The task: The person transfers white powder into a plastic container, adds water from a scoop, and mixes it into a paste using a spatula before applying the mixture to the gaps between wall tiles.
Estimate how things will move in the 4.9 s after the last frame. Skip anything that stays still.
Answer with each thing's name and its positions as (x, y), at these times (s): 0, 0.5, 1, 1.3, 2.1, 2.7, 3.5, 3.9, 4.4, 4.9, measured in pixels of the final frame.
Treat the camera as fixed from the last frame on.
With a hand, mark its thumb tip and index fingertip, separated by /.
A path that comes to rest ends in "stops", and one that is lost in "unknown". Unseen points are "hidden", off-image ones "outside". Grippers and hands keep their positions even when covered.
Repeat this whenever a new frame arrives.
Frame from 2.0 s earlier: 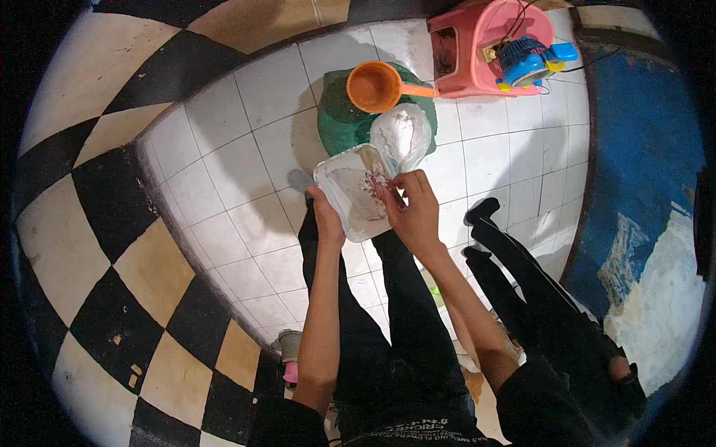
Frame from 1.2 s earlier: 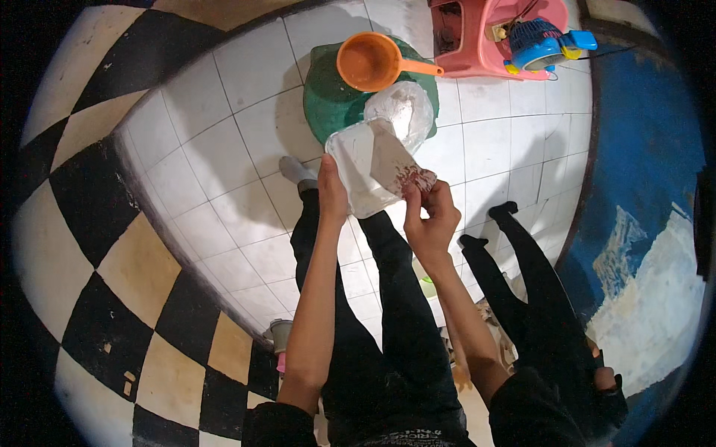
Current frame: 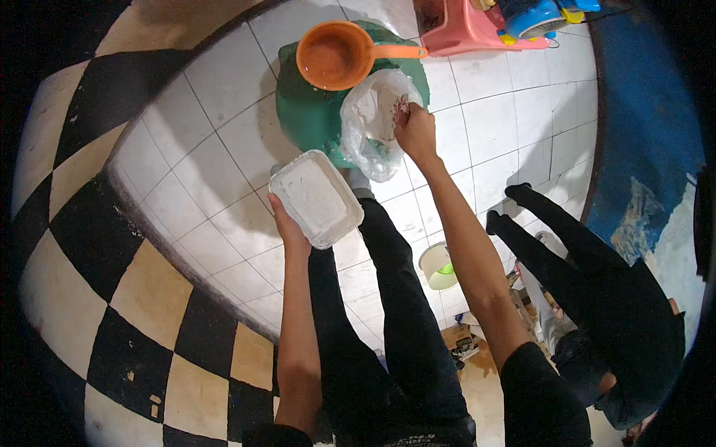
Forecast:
white rectangular plastic container: (317, 199) (315, 206) (314, 213) (318, 216) (310, 204) (347, 159) (347, 165) (316, 170) (320, 187) (324, 202)
red scraper caked with white paste: (388, 115) (394, 119) (385, 110) (383, 116) (387, 116) (392, 150) (371, 169) (412, 126) (390, 113) (382, 113)
right hand: (402, 117)/(405, 115) (412, 120)/(414, 121) (393, 106)/(399, 109) (387, 106)/(394, 109) (399, 105)/(403, 106) (413, 149)/(413, 150) (383, 187)/(384, 186) (425, 124)/(427, 127) (400, 105)/(404, 106) (394, 108)/(398, 108)

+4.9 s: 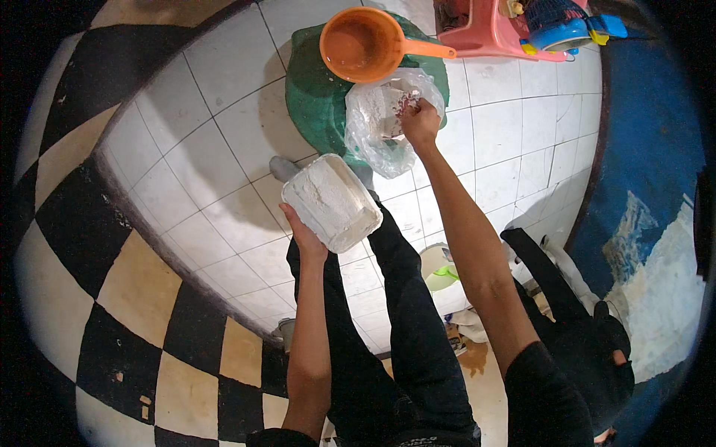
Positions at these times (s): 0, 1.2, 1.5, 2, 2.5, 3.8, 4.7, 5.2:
white rectangular plastic container: (331, 203) (354, 150) (357, 160) (361, 164) (318, 161) (286, 159) (297, 137) (312, 144)
red scraper caked with white paste: (395, 112) (406, 152) (387, 154) (391, 155) (359, 149) (309, 128) (335, 116) (354, 144)
orange water scoop with handle: (362, 45) (362, 45) (362, 45) (362, 45) (362, 45) (386, 52) (352, 37) (313, 40)
left hand: (278, 205)/(301, 184) (304, 136)/(329, 123) (308, 145)/(334, 131) (307, 152)/(335, 134) (259, 162)/(288, 140) (233, 176)/(255, 147) (224, 156)/(261, 120) (235, 141)/(278, 112)
right hand: (408, 107)/(412, 108) (423, 158)/(424, 161) (394, 179)/(397, 171) (395, 180)/(402, 164) (437, 71)/(449, 62) (428, 87)/(433, 111) (429, 110)/(427, 104) (410, 112)/(412, 105)

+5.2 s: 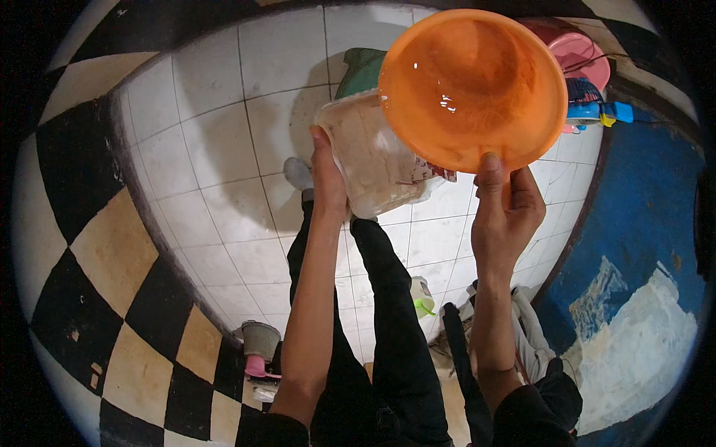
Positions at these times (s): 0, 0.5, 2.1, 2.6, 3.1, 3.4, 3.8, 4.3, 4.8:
white rectangular plastic container: (373, 154) (383, 164) hidden (386, 167) (384, 167) (387, 170) (387, 168) (349, 184) (344, 184)
red scraper caked with white paste: (409, 165) (423, 176) hidden (424, 177) (423, 178) (426, 180) (428, 174) (390, 183) (388, 183)
orange water scoop with handle: (473, 91) (465, 90) (444, 85) (442, 87) (440, 90) (442, 90) (481, 82) (443, 77) (425, 87)
left hand: (312, 127)/(343, 116) (328, 128)/(354, 121) unknown
right hand: (491, 156)/(484, 151) (482, 157)/(480, 152) (464, 149)/(467, 151) (462, 150)/(467, 150) (460, 154)/(465, 153) (463, 155)/(466, 153) (504, 136)/(487, 153) (469, 96)/(471, 109) (451, 93)/(455, 97)

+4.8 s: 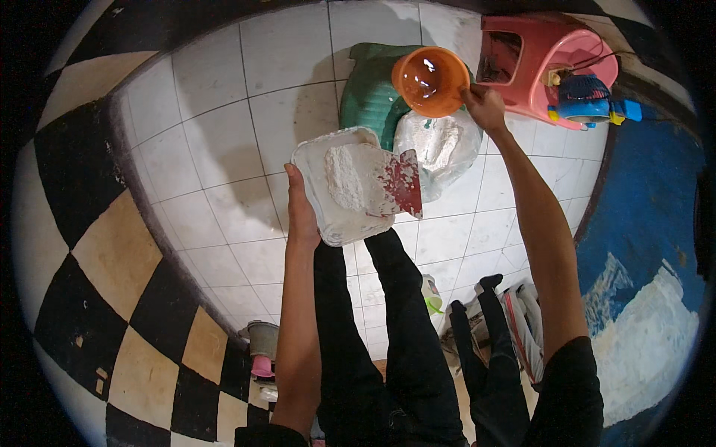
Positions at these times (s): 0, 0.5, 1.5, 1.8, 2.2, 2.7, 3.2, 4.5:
white rectangular plastic container: (350, 184) (343, 185) (348, 184) (358, 184) (358, 242) (331, 435) outside hidden
red scraper caked with white paste: (396, 182) (394, 181) (402, 182) (415, 178) (437, 280) outside hidden hidden
right hand: (458, 88)/(462, 92) (455, 84)/(460, 86) (484, 81)/(491, 70) (443, 184)/(448, 167) (458, 292)/(472, 288) outside unknown

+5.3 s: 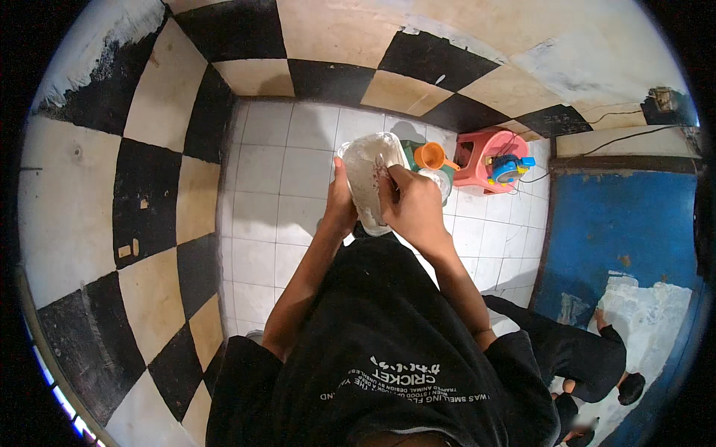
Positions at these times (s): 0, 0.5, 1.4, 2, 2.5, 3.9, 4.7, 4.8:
white rectangular plastic container: (373, 182) (370, 186) (373, 189) (365, 188) (371, 191) (476, 194) (457, 185) (458, 184)
red scraper caked with white paste: (379, 179) (373, 186) (397, 181) (388, 192) (402, 185) (517, 197) (488, 197) (487, 197)
left hand: (333, 159)/(371, 156) (332, 162)/(367, 159) (332, 166)/(358, 161) (326, 166)/(356, 160) (329, 167)/(359, 161) (452, 162)/(473, 162) (435, 168)/(451, 159) (434, 167)/(450, 159)
right hand: (387, 181)/(395, 185) (384, 182)/(392, 183) (416, 176)/(423, 179) (396, 188)/(403, 187) (418, 182)/(424, 187) (532, 197)/(533, 209) (505, 216)/(501, 219) (506, 217)/(503, 220)

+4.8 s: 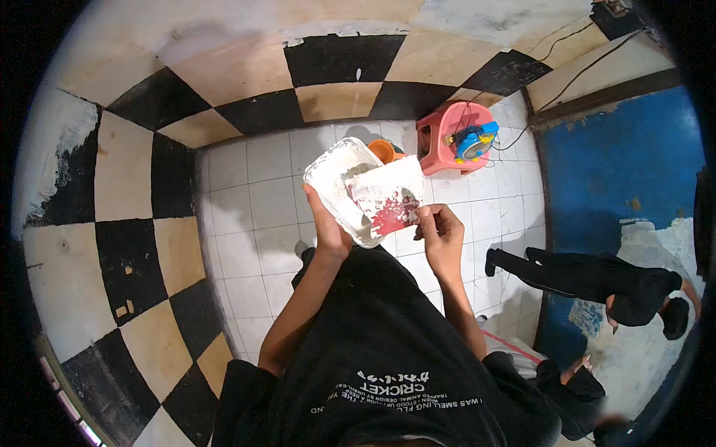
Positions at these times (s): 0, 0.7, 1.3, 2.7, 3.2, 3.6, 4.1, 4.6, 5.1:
white rectangular plastic container: (348, 191) (361, 205) (367, 211) (369, 225) (368, 235) stops
red scraper caked with white paste: (388, 194) (395, 198) (400, 215) (386, 204) (392, 207) stops
left hand: (305, 184)/(338, 165) (315, 181)/(358, 171) (322, 184)/(361, 177) (353, 211)/(361, 196) (358, 224)/(361, 206) (360, 229)/(362, 204) (363, 231)/(365, 210) stops
right hand: (418, 212)/(420, 215) (439, 191)/(434, 195) (436, 203)/(433, 207) (427, 202)/(422, 208) (428, 195)/(428, 196) (429, 191)/(426, 192) (427, 197)/(423, 203) (398, 173)/(382, 154) (394, 156)/(392, 155)

